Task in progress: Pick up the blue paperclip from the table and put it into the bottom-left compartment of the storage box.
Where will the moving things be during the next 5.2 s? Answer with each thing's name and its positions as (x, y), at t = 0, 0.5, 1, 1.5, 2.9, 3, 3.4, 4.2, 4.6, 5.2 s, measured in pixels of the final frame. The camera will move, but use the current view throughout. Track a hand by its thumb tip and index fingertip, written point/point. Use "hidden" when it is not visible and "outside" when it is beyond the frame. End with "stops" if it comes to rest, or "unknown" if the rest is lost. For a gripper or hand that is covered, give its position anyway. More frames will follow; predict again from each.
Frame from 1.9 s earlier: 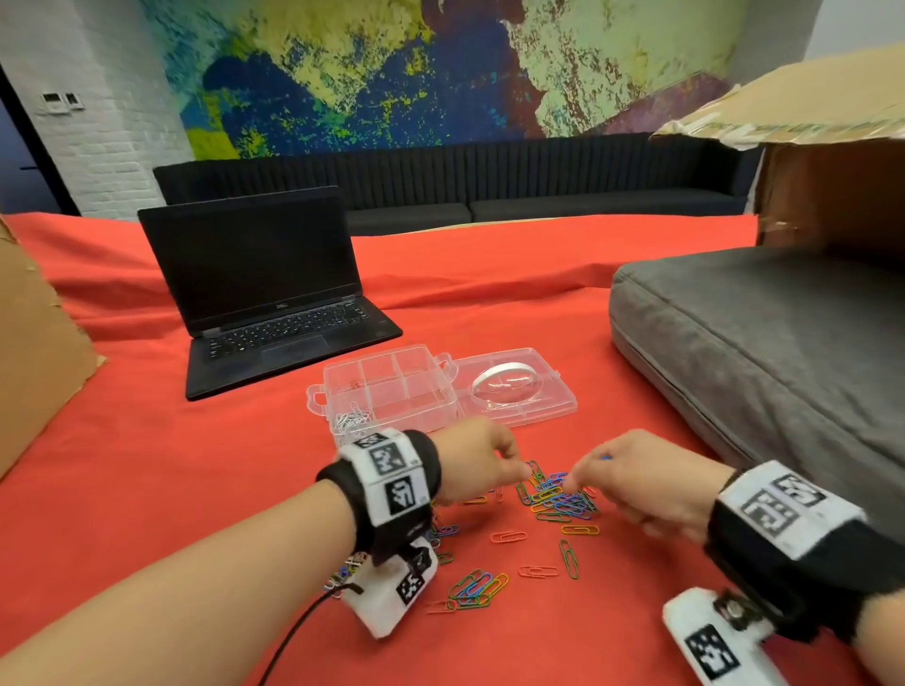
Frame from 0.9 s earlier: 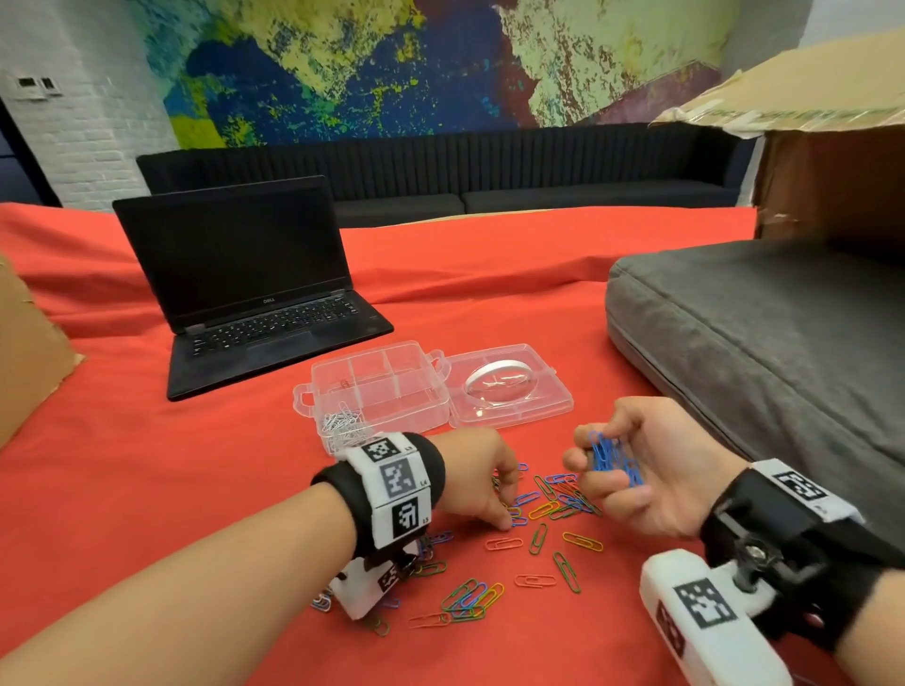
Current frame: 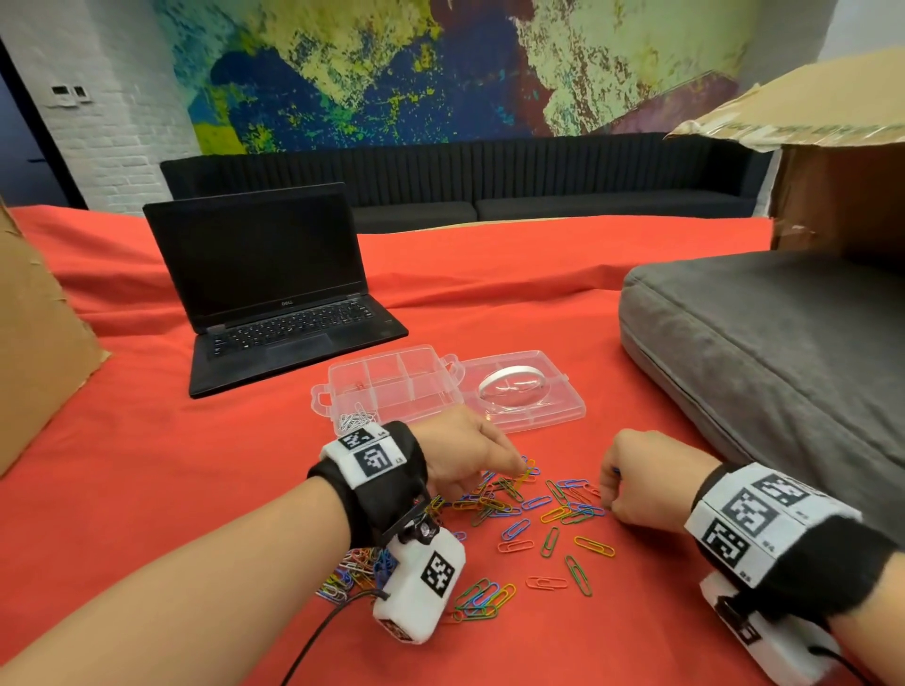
bunch of blue paperclips: (623, 460) (621, 448) (618, 433) hidden (574, 453) (578, 450) (571, 432) hidden hidden (544, 415)
left hand: (522, 471)/(518, 473) (496, 496)/(492, 498) (490, 506)/(486, 515) (484, 413)/(467, 438) (480, 504)/(473, 502) (480, 505)/(471, 502) (452, 443)/(453, 443) (475, 482)/(467, 476) (490, 482)/(468, 475) (431, 461)/(431, 462)
right hand: (611, 492)/(616, 504) (595, 488)/(612, 501) (586, 402)/(601, 421) (551, 491)/(556, 503) (555, 467)/(575, 480) (559, 447)/(567, 452) (536, 408)/(550, 425) (536, 458)/(541, 464) (525, 462)/(537, 459) (526, 406)/(528, 407)

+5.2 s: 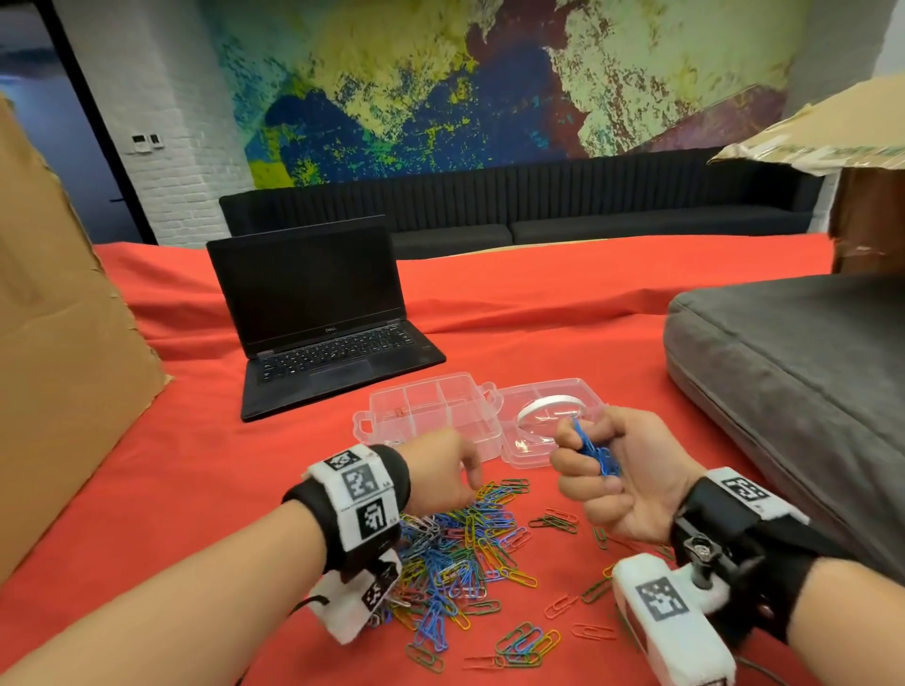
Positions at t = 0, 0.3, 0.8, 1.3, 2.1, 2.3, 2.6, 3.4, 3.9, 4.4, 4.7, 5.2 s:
bunch of blue paperclips: (595, 450) (581, 466) hidden hidden (582, 436) (558, 399) (519, 383) (495, 386) (499, 386) (459, 442) stops
bunch of blue paperclips: hidden (438, 540) (429, 551) (446, 514) (471, 458) (445, 401) (417, 370) (427, 380) (433, 386) (448, 426) (448, 426) hidden
left hand: (475, 492)/(475, 493) (452, 574)/(452, 548) (450, 594)/(450, 560) (479, 523)/(475, 509) (464, 473)/(455, 471) (440, 414)/(428, 412) (414, 382)/(395, 378) (445, 394)/(451, 403) (417, 346)/(429, 369) (419, 348)/(452, 365) (407, 335)/(429, 337) (381, 415)/(410, 429)
right hand: (575, 439)/(577, 441) (536, 427)/(556, 456) (529, 544)/(511, 553) (521, 518)/(526, 521) (555, 415)/(564, 427) (533, 367)/(534, 385) (508, 350)/(480, 364) (487, 337)/(480, 354) (502, 345)/(481, 359) (500, 344)/(477, 345) (496, 342)/(482, 339) (473, 380)/(446, 374)

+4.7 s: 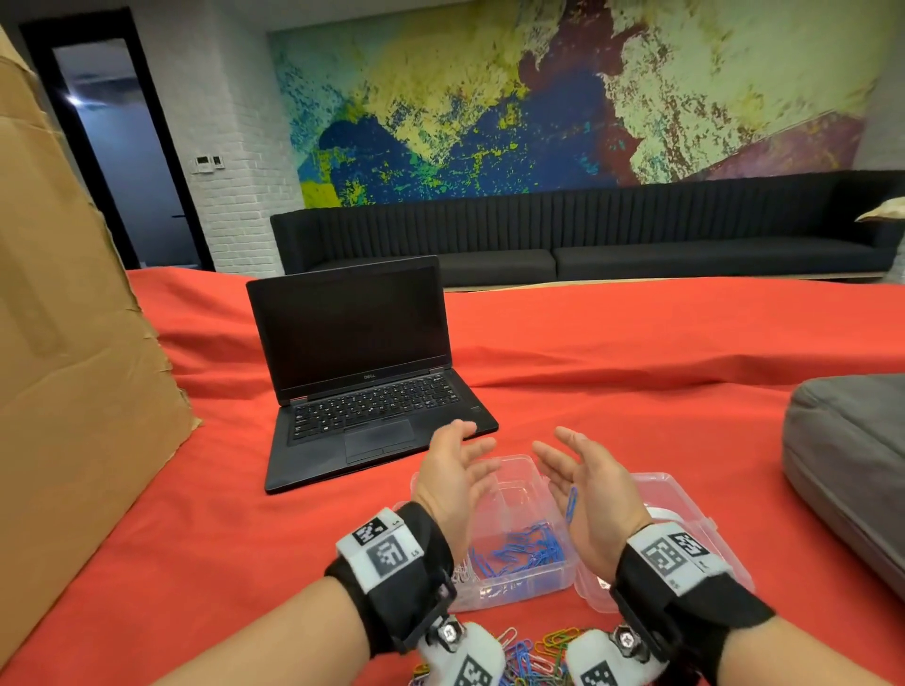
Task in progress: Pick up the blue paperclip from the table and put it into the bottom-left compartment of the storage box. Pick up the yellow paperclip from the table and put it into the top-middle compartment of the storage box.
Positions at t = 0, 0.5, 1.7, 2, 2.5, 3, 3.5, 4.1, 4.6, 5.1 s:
left hand: (460, 423)/(486, 426) (423, 526)/(457, 542) (437, 588)/(466, 585) (435, 592)/(441, 590) (433, 598)/(446, 590) (439, 603)/(442, 590) (440, 607)/(445, 591) (440, 614)/(434, 600) (426, 610)/(424, 593) (448, 606)/(462, 608)
right hand: (569, 436)/(549, 425) (538, 486)/(505, 478) (481, 596)/(462, 583) (482, 580)/(454, 544) (481, 575)/(448, 540) (482, 574)/(451, 537) (480, 575)/(447, 538) (481, 574)/(448, 537) (480, 570)/(444, 539) (589, 599)/(576, 605)

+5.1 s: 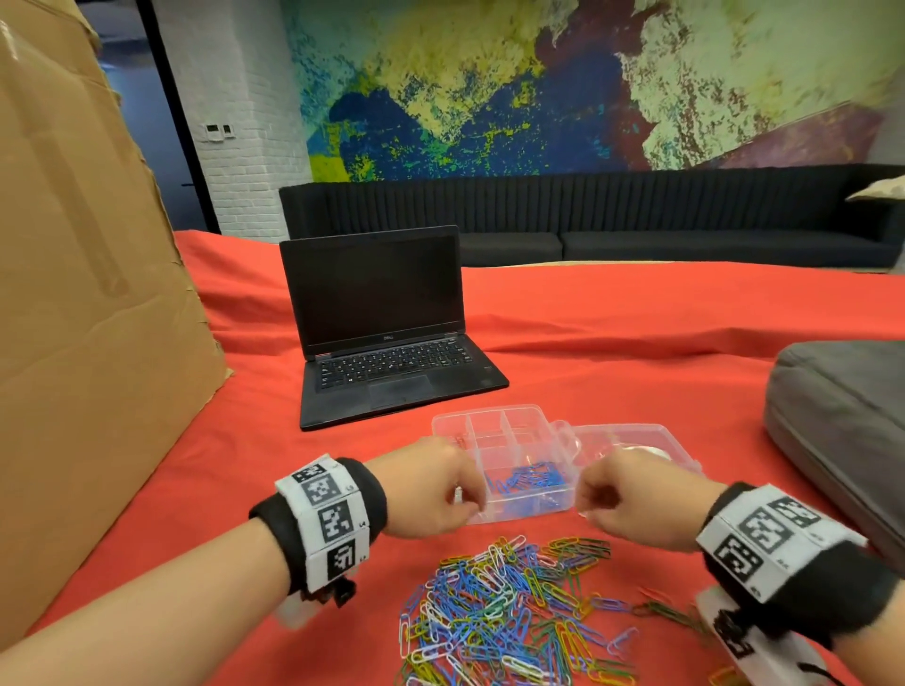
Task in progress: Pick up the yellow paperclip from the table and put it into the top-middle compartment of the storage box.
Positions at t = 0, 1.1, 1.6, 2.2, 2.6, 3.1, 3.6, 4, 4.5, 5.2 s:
bunch of yellow paperclips: hidden outside outside (718, 668) (724, 682) outside outside outside (684, 612) (629, 557)
bunch of yellow paperclips: hidden hidden hidden hidden (579, 575) hidden hidden hidden (502, 540) hidden
left hand: (472, 506)/(482, 512) (613, 658)/(608, 649) (591, 646)/(591, 638) (584, 604)/(574, 618) (566, 593)/(584, 577) (588, 606)/(573, 613) (552, 614)/(553, 605) (558, 625)/(543, 625) (508, 539)/(499, 541) (534, 590)/(524, 593)
right hand: (588, 507)/(577, 513) outside (749, 633)/(737, 647) (729, 654)/(721, 648) (741, 653)/(740, 665) (728, 669)/outside outside outside (658, 588)/(656, 598) (634, 562)/(650, 569)

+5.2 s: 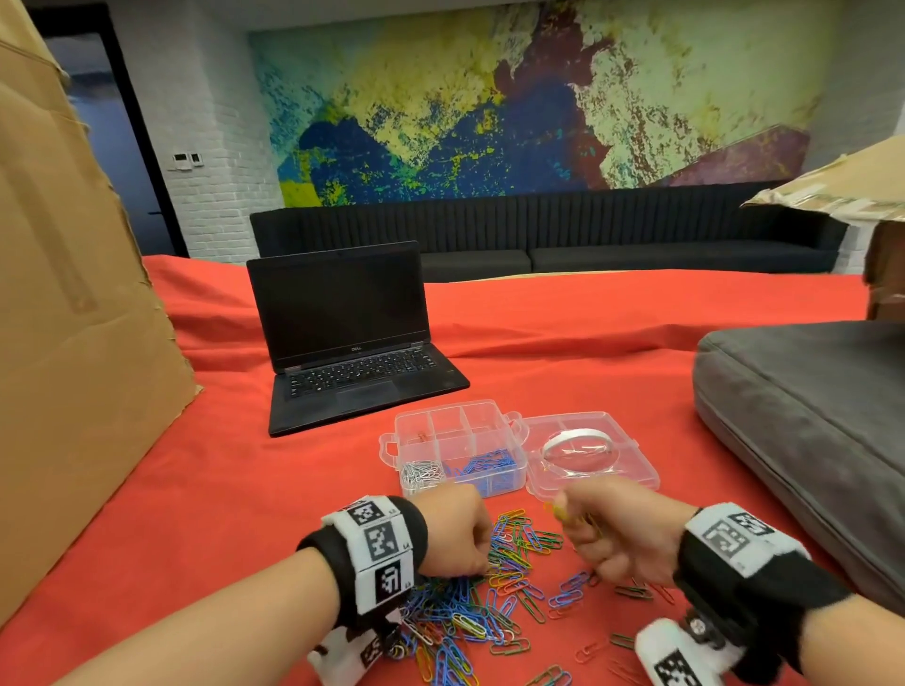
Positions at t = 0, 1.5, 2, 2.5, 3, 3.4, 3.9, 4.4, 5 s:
bunch of yellow paperclips: (561, 513) hidden hidden hidden hidden (529, 494) (546, 488) (565, 481) hidden
left hand: (484, 555)/(476, 560) (496, 513)/(482, 517) (455, 451)/(444, 470) (476, 525)/(449, 525) (471, 502)/(470, 509) (453, 493)/(456, 499) (468, 523)/(459, 526) (461, 517)/(445, 512) (459, 472)/(429, 502)
right hand: (567, 519)/(577, 520) (553, 511)/(565, 512) (516, 503)/(509, 513) (529, 513)/(533, 521) (537, 507)/(547, 515) (511, 512)/(518, 528) (544, 520)/(549, 526) (564, 469)/(558, 464) (537, 532)/(515, 558)

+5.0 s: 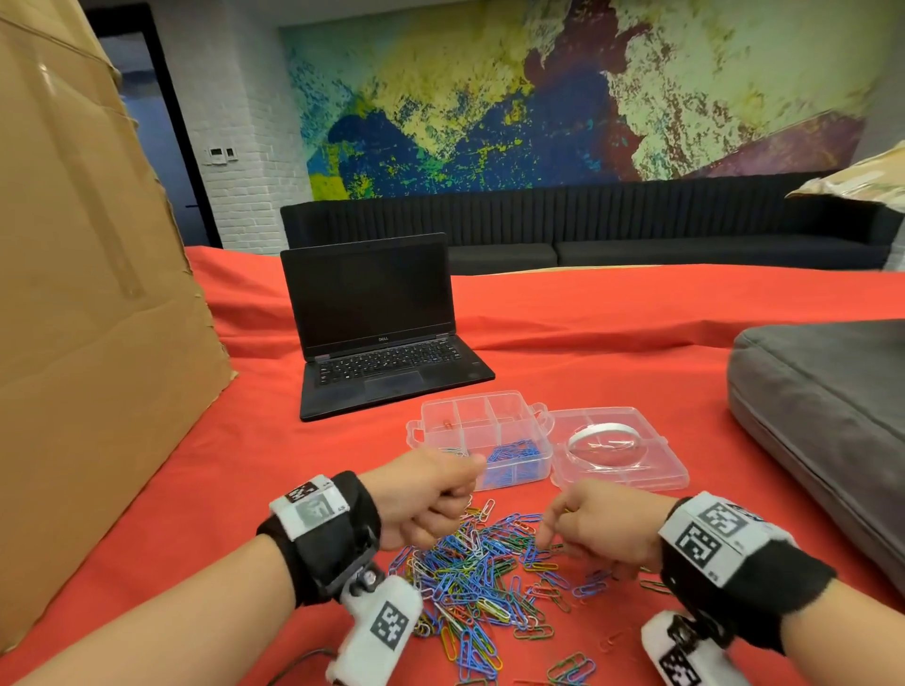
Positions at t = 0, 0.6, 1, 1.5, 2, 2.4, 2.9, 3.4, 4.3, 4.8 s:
bunch of yellow paperclips: hidden hidden (582, 540) (567, 539) (551, 538) (538, 538) hidden hidden hidden hidden
left hand: (485, 461)/(455, 488) (499, 645)/(499, 627) (457, 577)/(451, 578) (439, 627)/(444, 620) (445, 636)/(446, 624) (437, 594)/(434, 606) (375, 474)/(369, 493) (428, 547)/(421, 552) (454, 570)/(441, 575) (464, 596)/(455, 589)
right hand: (562, 523)/(539, 547) (552, 550)/(562, 565) (559, 510)/(560, 534) (501, 567)/(516, 594) (493, 616)/(495, 621) (542, 552)/(553, 550) (480, 586)/(450, 605) (493, 557)/(462, 577) (522, 573)/(525, 575) (507, 615)/(515, 614)

